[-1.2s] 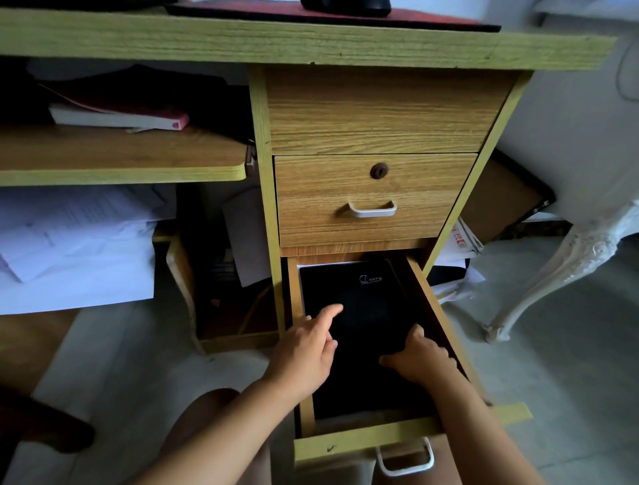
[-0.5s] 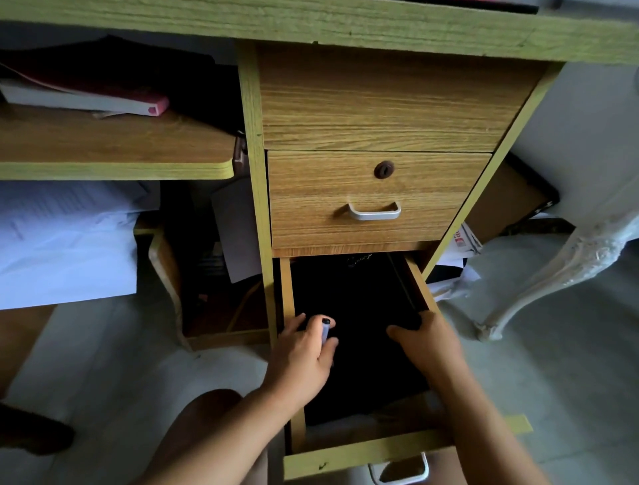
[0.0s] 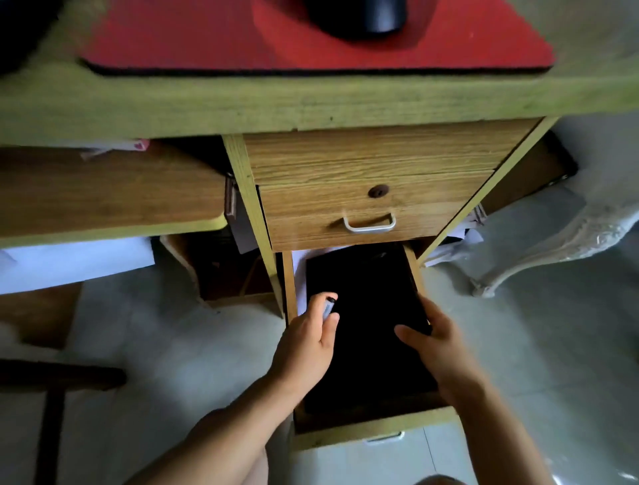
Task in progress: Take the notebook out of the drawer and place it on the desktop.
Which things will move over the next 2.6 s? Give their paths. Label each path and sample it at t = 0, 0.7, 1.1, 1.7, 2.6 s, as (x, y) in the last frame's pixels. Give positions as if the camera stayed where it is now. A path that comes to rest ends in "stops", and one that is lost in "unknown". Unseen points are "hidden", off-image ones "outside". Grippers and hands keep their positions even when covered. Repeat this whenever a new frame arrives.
black diary notebook: (367, 325) hidden hidden outside outside
small white stick with black tip: (329, 308) (500, 301) hidden outside outside

